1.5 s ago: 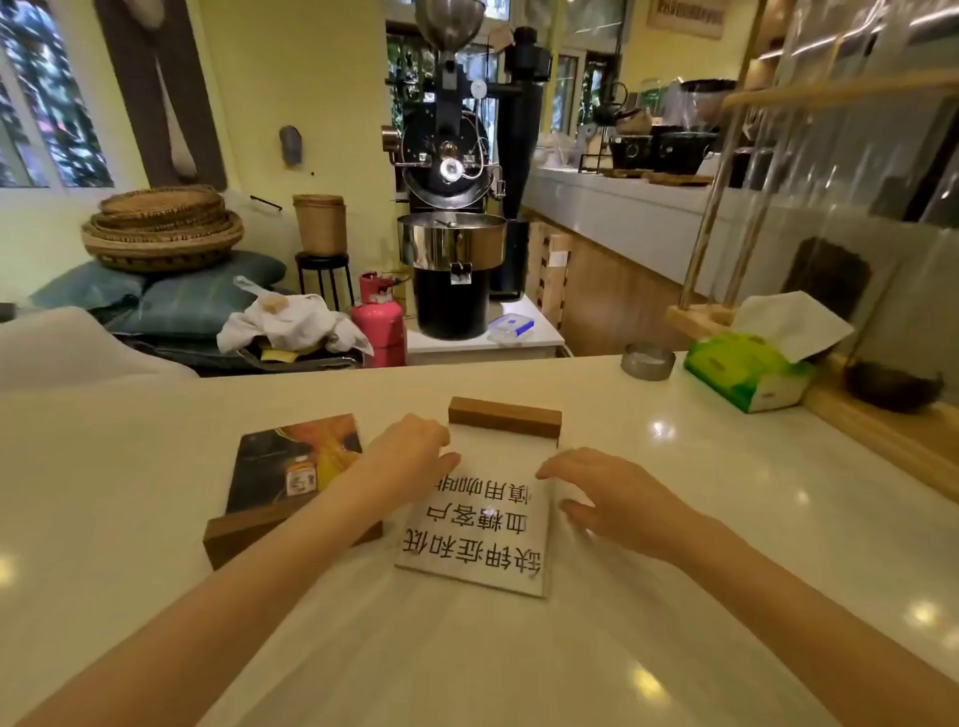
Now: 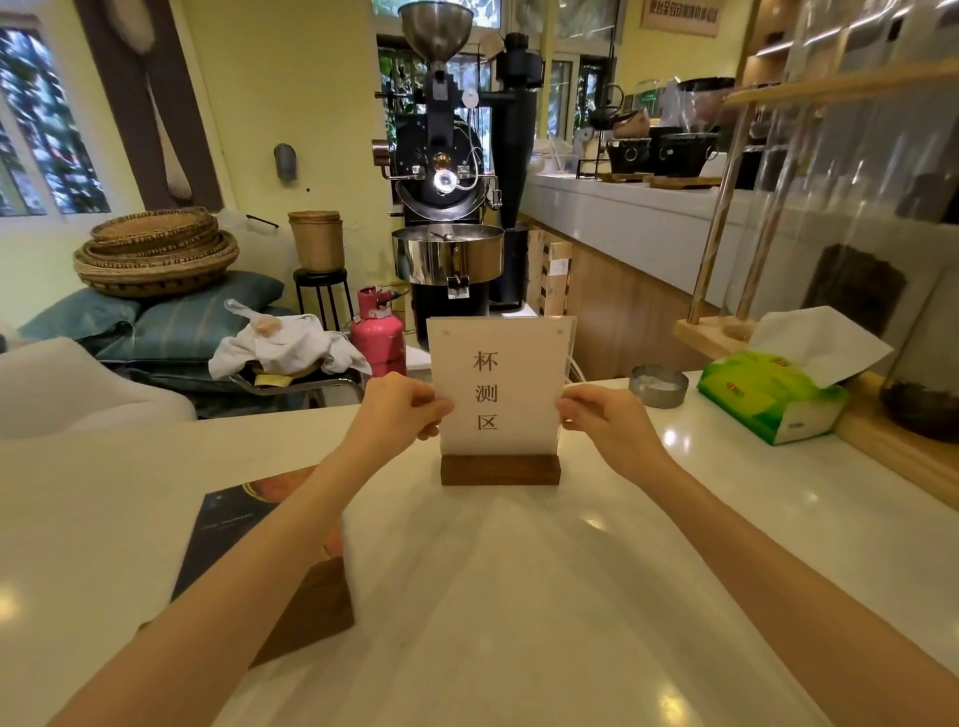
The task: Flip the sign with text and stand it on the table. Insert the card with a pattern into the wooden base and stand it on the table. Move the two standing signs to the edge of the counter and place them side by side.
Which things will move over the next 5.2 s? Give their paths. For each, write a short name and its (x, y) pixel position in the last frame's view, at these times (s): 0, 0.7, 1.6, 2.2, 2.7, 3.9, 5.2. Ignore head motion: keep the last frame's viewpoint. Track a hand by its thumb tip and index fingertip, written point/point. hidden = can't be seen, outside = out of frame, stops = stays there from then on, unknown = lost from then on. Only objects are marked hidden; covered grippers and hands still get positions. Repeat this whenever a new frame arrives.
white text sign with wooden base: (501, 399) (499, 399) (499, 399) (499, 399) (499, 399) (508, 409) (813, 449)
colorful picture card with wooden base: (255, 552) (255, 552) (259, 562) (280, 478) (297, 500) (319, 482) (731, 443)
left hand: (445, 399)/(437, 413) (435, 398)/(430, 379) (182, 584)/(186, 582) (222, 529)/(205, 509) (234, 558)/(206, 548) (282, 546)/(279, 516) (765, 530)/(750, 502)
right hand: (560, 403)/(550, 399) (565, 374)/(569, 341) (319, 554)/(330, 544) (354, 495)/(354, 471) (376, 516)/(375, 491) (549, 453)/(556, 444) (831, 510)/(850, 523)

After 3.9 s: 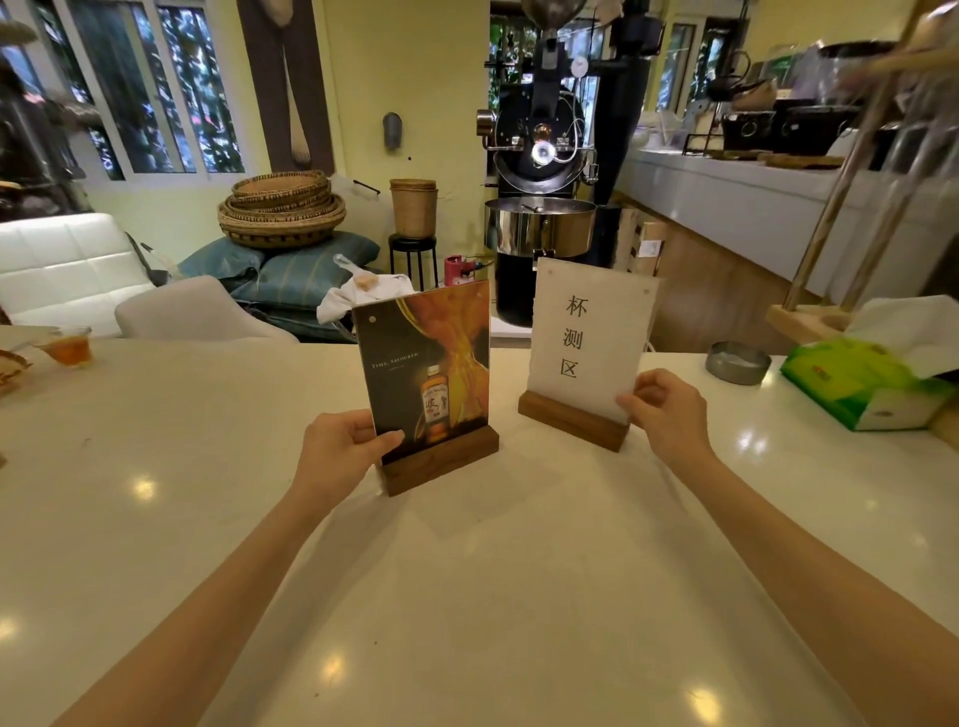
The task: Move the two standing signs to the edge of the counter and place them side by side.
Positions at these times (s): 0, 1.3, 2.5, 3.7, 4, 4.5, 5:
white text sign with wooden base: (587, 354) (885, 418) outside outside stops
colorful picture card with wooden base: (429, 387) (815, 403) outside outside stops
left hand: (398, 429)/(395, 410) (819, 483)/(810, 459) outside outside outside outside outside
right hand: (619, 398)/(627, 391) (896, 479)/(913, 491) outside outside outside outside outside

